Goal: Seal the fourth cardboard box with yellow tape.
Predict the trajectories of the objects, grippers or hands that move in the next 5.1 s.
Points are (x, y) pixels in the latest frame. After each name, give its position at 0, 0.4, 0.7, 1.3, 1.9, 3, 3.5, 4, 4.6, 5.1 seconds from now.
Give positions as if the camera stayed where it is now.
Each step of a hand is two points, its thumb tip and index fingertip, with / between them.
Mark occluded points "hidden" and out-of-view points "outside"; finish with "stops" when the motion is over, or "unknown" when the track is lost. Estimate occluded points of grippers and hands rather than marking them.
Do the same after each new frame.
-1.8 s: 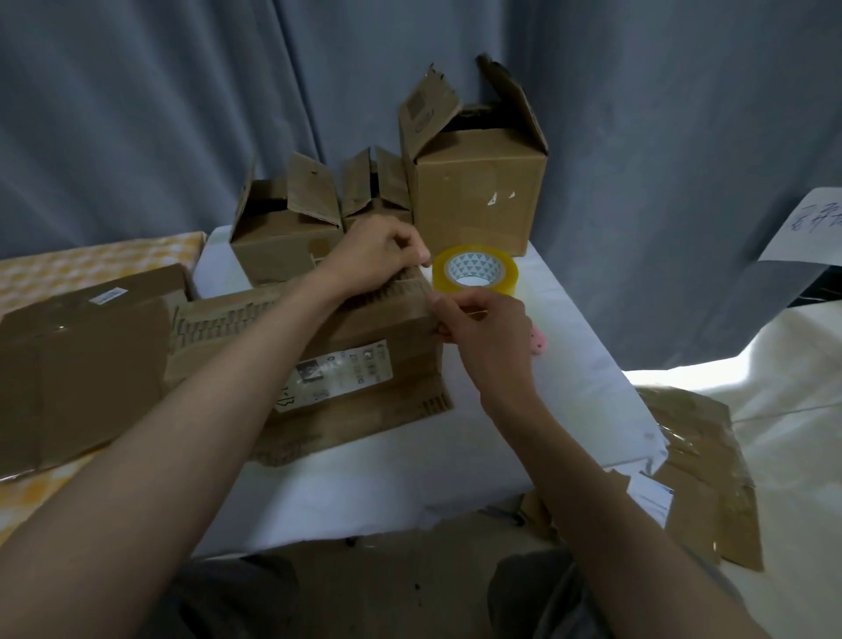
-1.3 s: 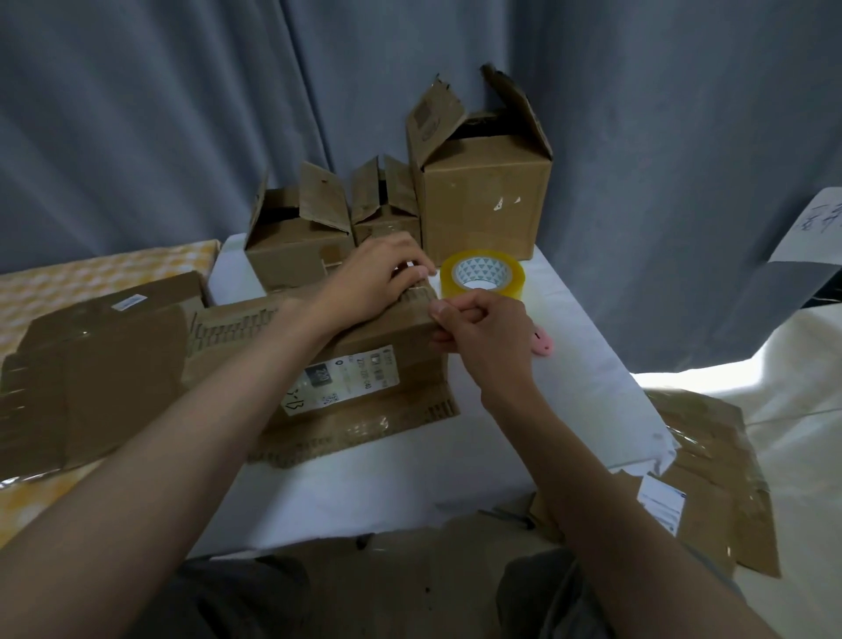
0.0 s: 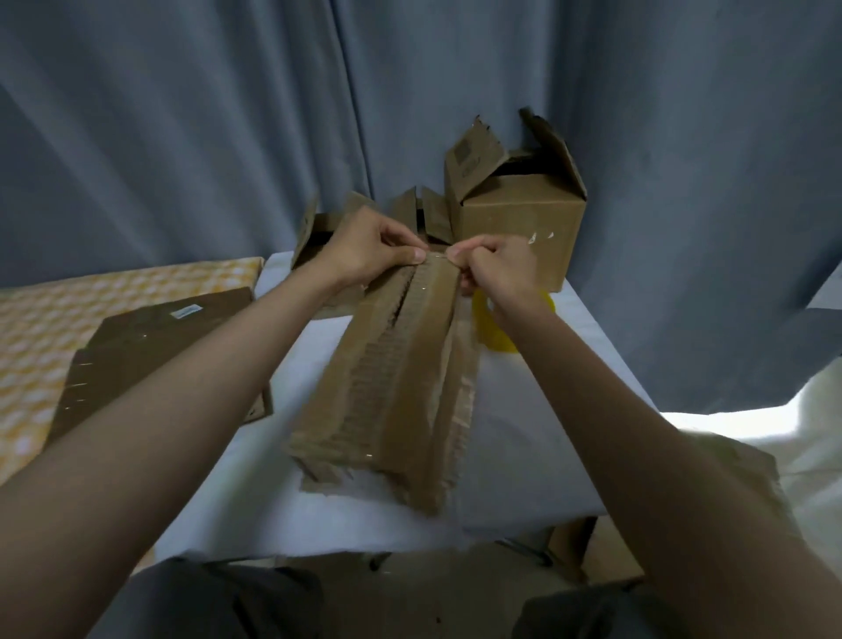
long cardboard box with shipping label: (392, 375) (428, 397) (423, 398) (406, 386) (410, 382) (410, 382) (410, 382) (410, 382) (407, 375) (408, 373)
yellow tape roll: (510, 323) (510, 323) (496, 312) (531, 299) (634, 438) (573, 470) (558, 430) (544, 436) (553, 424) (537, 430)
left hand: (424, 253)/(427, 246) (394, 277)/(399, 281) (413, 295)/(420, 283) (442, 316)/(438, 272) (574, 342)/(585, 328) (345, 398)/(341, 408) (360, 395)/(343, 410) (365, 400)/(325, 391) (450, 398)/(452, 348) (464, 407)/(453, 345)
right hand: (464, 262)/(447, 256) (429, 265)/(427, 259) (495, 329)/(501, 308) (550, 311)/(548, 282) (623, 387)/(596, 361) (497, 359)/(552, 395) (482, 352)/(526, 361) (481, 375)/(525, 395) (478, 380)/(525, 387) (526, 329)/(536, 371)

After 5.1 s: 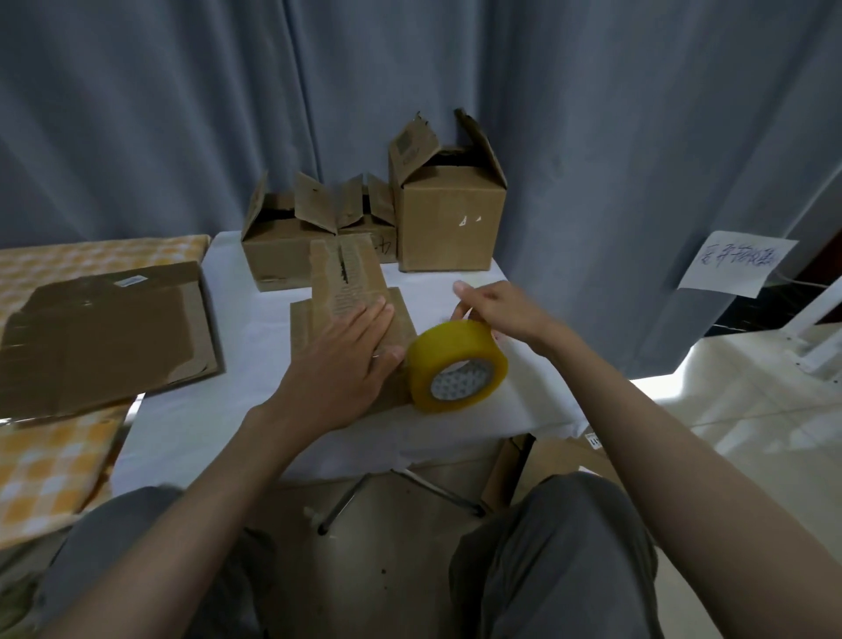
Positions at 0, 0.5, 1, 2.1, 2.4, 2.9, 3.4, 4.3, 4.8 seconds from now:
long cardboard box with shipping label: (353, 323) (353, 319) (354, 344) stops
yellow tape roll: (457, 365) (457, 365) (457, 365) (457, 365) (457, 365) (460, 365) (466, 359) (474, 349) (469, 331)
small pink box cutter: hidden (490, 318) (504, 319) (512, 341) (502, 357) stops
left hand: (398, 342)/(391, 297) (407, 339)/(394, 300) (437, 333)/(391, 300) (437, 335)/(388, 305) (438, 333)/(388, 306) (409, 328)/(386, 316) (419, 341)/(387, 317) stops
right hand: (451, 287)/(461, 324) (480, 317)/(492, 321) (495, 310)/(501, 307) (504, 332)/(515, 333) (468, 295)/(460, 302) (420, 332)/(408, 335) (419, 339)/(412, 341) (419, 347)/(411, 339) (429, 339)/(422, 338)

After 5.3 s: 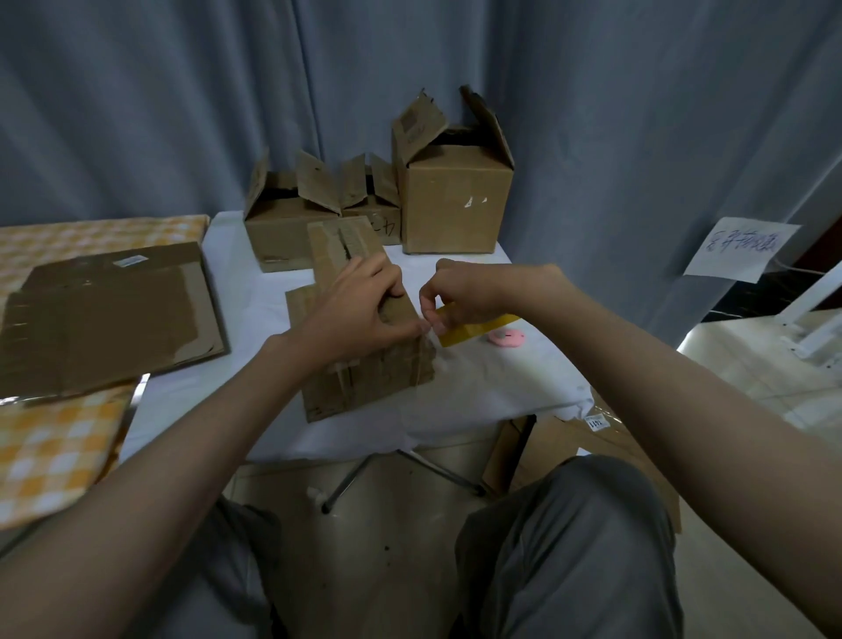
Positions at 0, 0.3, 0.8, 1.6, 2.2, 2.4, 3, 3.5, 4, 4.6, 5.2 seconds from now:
long cardboard box with shipping label: (359, 324) (360, 321) (358, 323) (361, 319) (362, 300) stops
yellow tape roll: (476, 319) (473, 314) (468, 323) (489, 351) (500, 334) (498, 333) (484, 340) (479, 343) (483, 331) (490, 342) (491, 355)
left hand: (427, 322)/(394, 301) (424, 325)/(394, 304) (435, 315)/(398, 299) (420, 280)/(405, 284) (483, 314)/(471, 299) (469, 299)/(467, 301) (467, 292)/(466, 289) (452, 304)/(456, 310) (477, 297)/(466, 289) (477, 285)/(479, 292) (475, 312)/(478, 287)
right hand: (438, 321)/(431, 327) (437, 315)/(437, 313) (431, 327)/(431, 319) (482, 335)/(467, 308) (497, 315)/(504, 283) (495, 308)/(503, 282) (469, 322)/(500, 278) (459, 331)/(493, 285) (465, 330)/(496, 283) (469, 328)/(499, 284) (473, 329)/(482, 305)

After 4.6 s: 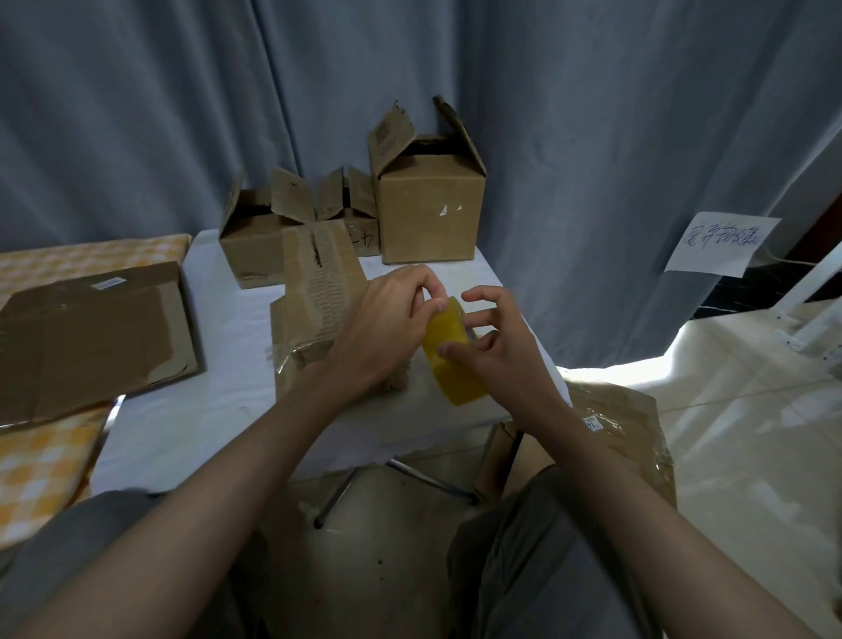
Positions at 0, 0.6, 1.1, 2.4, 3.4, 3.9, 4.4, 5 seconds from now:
long cardboard box with shipping label: (329, 311) (329, 311) (329, 311) (329, 311) (338, 333) (323, 324) (326, 329) (317, 323)
yellow tape roll: (455, 350) (458, 364) (462, 365) (472, 361) (450, 280) (412, 296) stops
left hand: (440, 295)/(442, 301) (441, 321)/(444, 296) (440, 308)/(439, 317) (456, 286)/(442, 289) (388, 267)/(387, 261) (353, 330)/(350, 305) (351, 342)/(344, 313) (334, 344)/(326, 307)
right hand: (435, 337)/(463, 293) (440, 338)/(448, 314) (439, 338)/(456, 298) (457, 318)/(468, 302) (438, 287)/(456, 244) (406, 310)/(405, 294) (373, 321)/(383, 328) (341, 334)/(353, 323)

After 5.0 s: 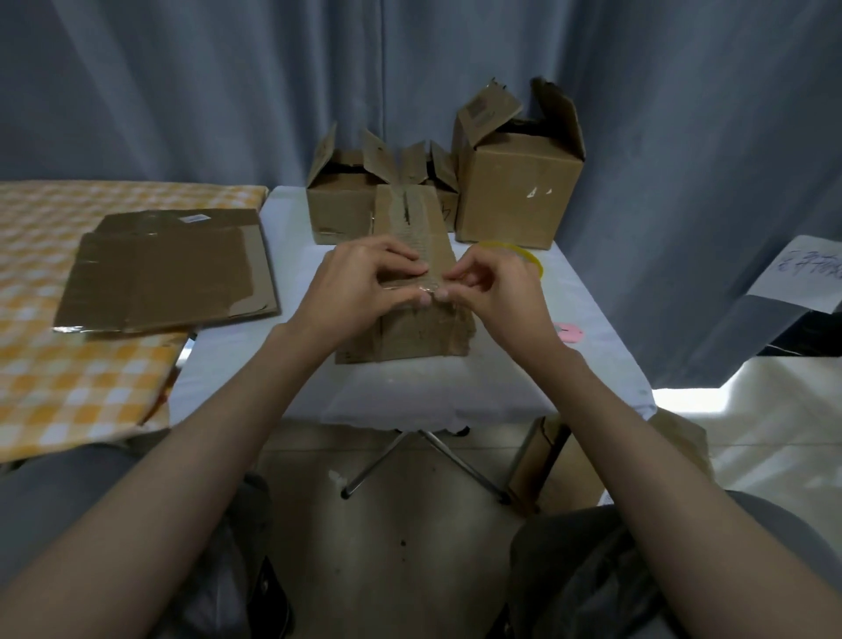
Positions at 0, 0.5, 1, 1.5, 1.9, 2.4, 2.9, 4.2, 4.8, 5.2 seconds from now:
long cardboard box with shipping label: (410, 277) (407, 280) (404, 279) (404, 276) (403, 273) (409, 271) (416, 265) (371, 224) (363, 281) (363, 279)
left hand: (430, 298)/(424, 260) (393, 302)/(386, 261) (368, 288)/(367, 282) (371, 274)/(363, 260) (379, 287)/(371, 282) (381, 288)/(385, 263) (414, 280)/(407, 248) (284, 230)/(271, 223) (209, 227)/(251, 246) (264, 238)/(263, 241)
right hand: (436, 291)/(450, 282) (449, 296)/(459, 291) (441, 296)/(453, 290) (442, 289)/(443, 277) (435, 292)/(441, 287) (430, 286)/(438, 280) (441, 272)/(448, 273) (451, 275)/(473, 253) (499, 283)/(485, 283) (466, 252)/(476, 250)

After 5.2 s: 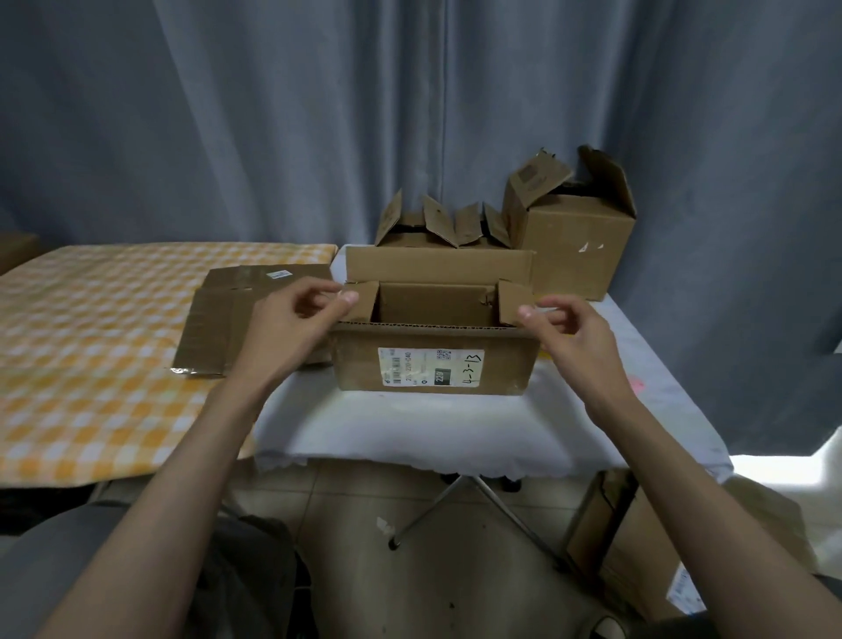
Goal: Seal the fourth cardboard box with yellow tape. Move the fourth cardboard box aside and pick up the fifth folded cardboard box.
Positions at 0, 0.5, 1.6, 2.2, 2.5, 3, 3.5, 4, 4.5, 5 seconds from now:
long cardboard box with shipping label: (434, 327) (433, 329) (428, 362) (315, 195) (339, 211) (354, 225) (358, 233) (352, 230) stops
flattened cardboard box: (239, 319) (239, 319) (239, 319) (239, 319) (239, 319) (239, 319) (239, 319) (239, 319) (227, 324) (213, 314)
left hand: (351, 291)/(347, 293) (373, 272)/(356, 258) (419, 335)/(420, 318) (303, 184)/(289, 180) (331, 192)/(320, 187) (340, 206)/(333, 205) (342, 232)/(341, 215) (265, 288)/(260, 281) (323, 327)/(284, 310) (239, 294)/(229, 313)
right hand: (526, 303)/(534, 302) (505, 297)/(533, 295) (455, 338)/(468, 312) (335, 182)/(345, 175) (354, 198)/(360, 203) (357, 229)/(373, 203) (374, 242)/(368, 221) (341, 291)/(345, 293) (328, 332)/(315, 324) (288, 308)/(296, 312)

